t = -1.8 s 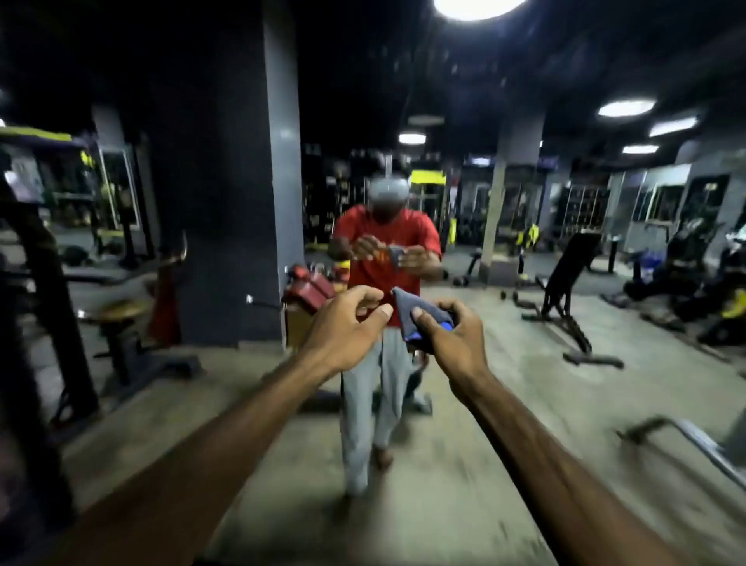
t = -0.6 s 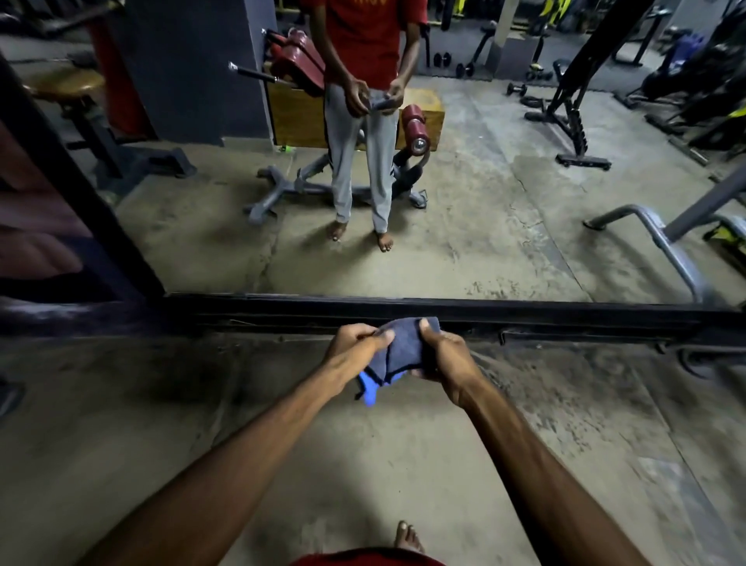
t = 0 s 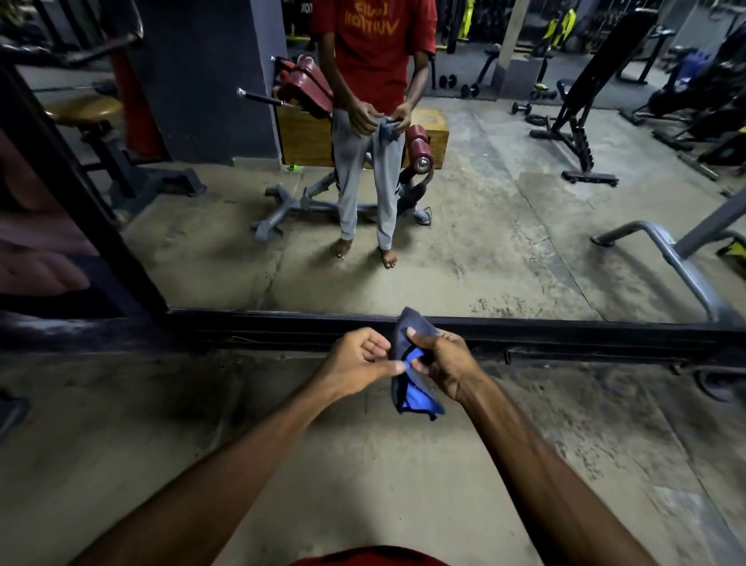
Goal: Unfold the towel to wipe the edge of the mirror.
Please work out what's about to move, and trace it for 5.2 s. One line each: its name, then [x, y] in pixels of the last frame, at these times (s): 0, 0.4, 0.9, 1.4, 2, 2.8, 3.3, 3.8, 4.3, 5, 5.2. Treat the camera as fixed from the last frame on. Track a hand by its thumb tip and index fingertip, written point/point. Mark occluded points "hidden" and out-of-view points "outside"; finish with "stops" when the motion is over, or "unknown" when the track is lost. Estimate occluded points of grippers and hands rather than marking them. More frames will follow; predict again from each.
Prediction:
blue and grey towel: [414, 364] [392, 367] [380, 358] [375, 350] [362, 346] [369, 358] [389, 371] [371, 351] [353, 354] [386, 182] [396, 40]
left hand: [401, 368]/[388, 351] [384, 351]/[387, 348] [333, 343]/[341, 335] [330, 366]/[338, 340] [329, 328]/[328, 338] [332, 358]/[329, 352] [377, 360]/[375, 355] [349, 343]/[363, 343] [346, 333]/[349, 331] [299, 195]/[300, 184] [294, 56]/[299, 40]
right hand: [404, 337]/[407, 334] [387, 348]/[394, 342] [423, 344]/[416, 345] [429, 354]/[417, 334] [413, 350]/[400, 348] [409, 344]/[411, 347] [395, 325]/[395, 332] [380, 356]/[374, 350] [344, 372]/[358, 327] [387, 191]/[390, 165] [398, 59]/[400, 21]

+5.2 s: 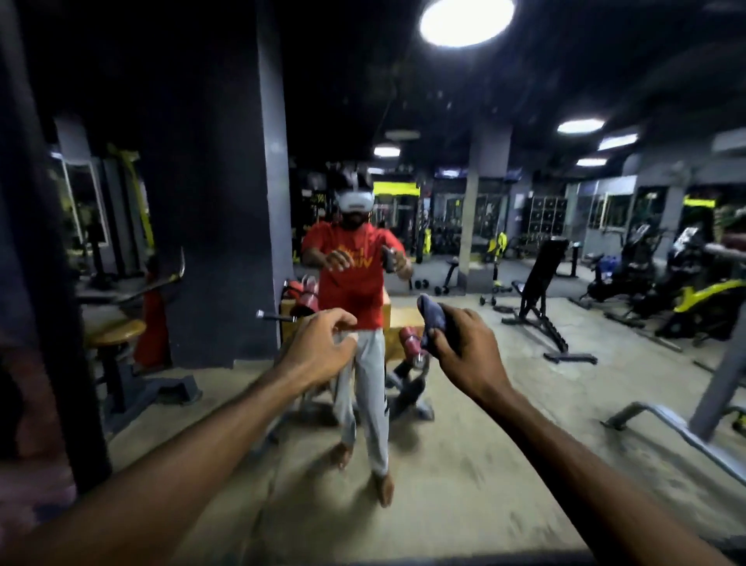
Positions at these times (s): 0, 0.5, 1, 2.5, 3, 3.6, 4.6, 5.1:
blue and grey towel: [432, 321] [460, 94] outside outside outside outside outside outside
left hand: [357, 336]/[359, 324] [393, 114]/[393, 99] outside outside outside outside outside outside
right hand: [437, 334]/[434, 309] [460, 106]/[462, 85] outside outside outside outside outside outside

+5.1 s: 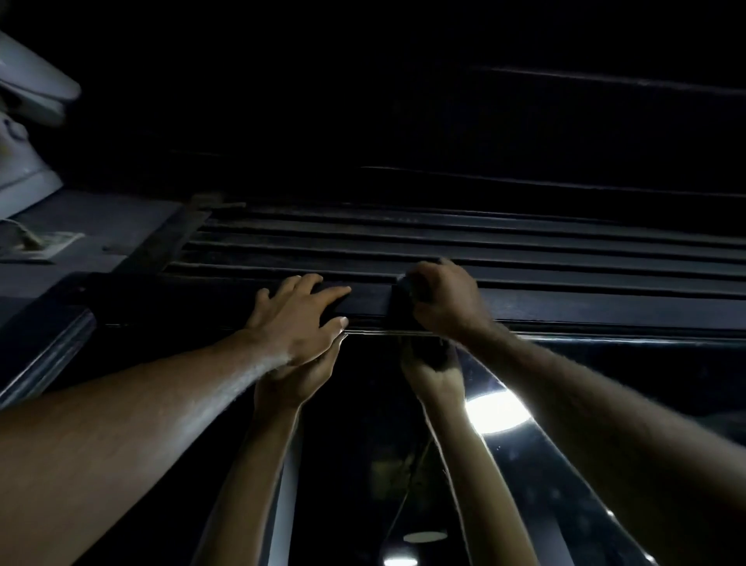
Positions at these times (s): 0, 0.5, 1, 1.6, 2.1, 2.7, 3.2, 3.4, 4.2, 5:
blue and grey towel: [409, 296] [417, 306] [371, 296] [348, 301] [298, 300] [305, 295] [283, 294] [250, 295] [118, 353] hidden
left hand: [345, 315]/[347, 280] [305, 315]/[314, 280] [285, 313]/[294, 280] [255, 312]/[268, 281] [229, 313]/[245, 281] [167, 308]/[188, 278] [146, 313]/[171, 276] [130, 313]/[159, 278] [6, 370]/[49, 335] unknown
right hand: [409, 296]/[409, 281] [417, 306]/[423, 293] [370, 283]/[380, 274] [350, 292]/[352, 290] [300, 297]/[303, 291] [308, 277]/[325, 271] [281, 289]/[296, 282] [251, 301]/[264, 292] [114, 357]/[128, 338] unknown

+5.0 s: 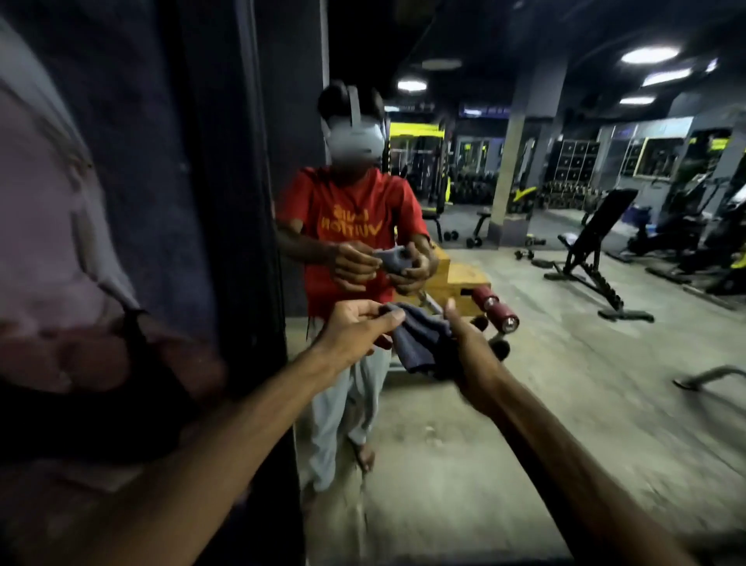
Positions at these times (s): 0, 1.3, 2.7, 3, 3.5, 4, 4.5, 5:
blue and grey towel: [422, 338] [461, 458] [458, 487] [468, 494] [442, 468] [455, 273] outside outside
left hand: [400, 317]/[397, 323] [455, 431]/[452, 410] [434, 464]/[422, 442] [449, 477]/[437, 465] [421, 439]/[430, 442] [381, 272]/[379, 266] outside outside
right hand: [444, 303]/[408, 320] [488, 411]/[474, 422] [480, 473]/[486, 425] [481, 464]/[483, 456] [444, 491]/[439, 434] [459, 283]/[460, 252] outside outside

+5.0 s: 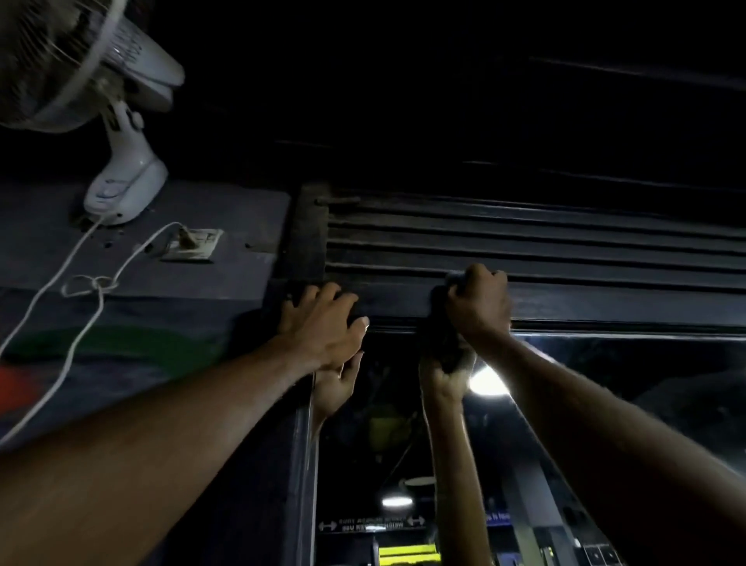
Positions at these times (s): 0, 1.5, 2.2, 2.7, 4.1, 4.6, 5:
blue and grey towel: [451, 294] [403, 298] [321, 293] [298, 295] hidden hidden hidden
left hand: [366, 315]/[354, 294] [296, 345]/[287, 310] [260, 405]/[257, 347] [241, 426]/[246, 365] unknown
right hand: [456, 281]/[464, 281] [399, 300]/[416, 291] [314, 297]/[321, 288] [301, 306]/[308, 289] unknown

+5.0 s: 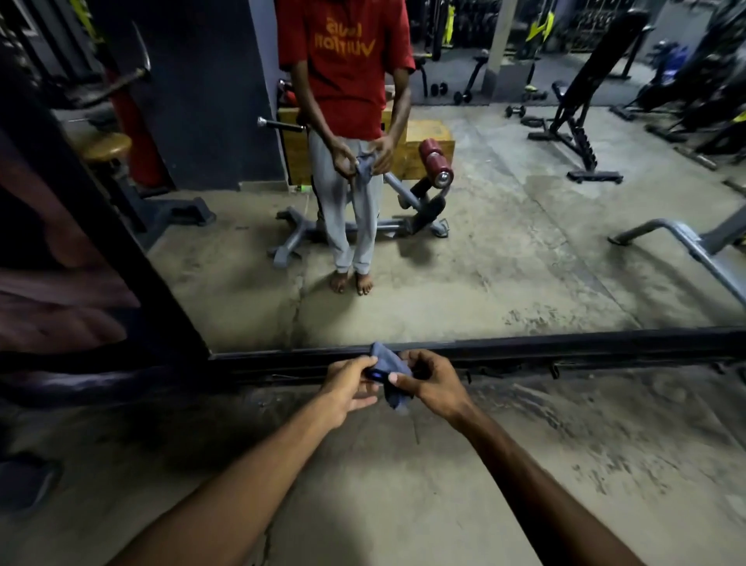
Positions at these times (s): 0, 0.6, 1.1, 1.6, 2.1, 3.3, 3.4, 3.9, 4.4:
blue and grey towel: [390, 372] [389, 367] [431, 375] [425, 374] [432, 368] [422, 359] [419, 355] [416, 345] [416, 339]
left hand: [374, 360]/[376, 364] [384, 352]/[380, 351] [398, 349]/[393, 359] [407, 332]/[409, 333] [389, 334]/[394, 345] [388, 348]/[385, 331] [390, 354]/[385, 333] [386, 334]/[382, 342] [382, 334]/[382, 340]
right hand: [391, 378]/[400, 373] [394, 367]/[393, 361] [443, 325]/[442, 340] [445, 341]/[451, 353] [459, 322]/[449, 344] [457, 336]/[458, 331] [447, 345]/[451, 331] [455, 321]/[447, 326] [445, 315]/[448, 335]

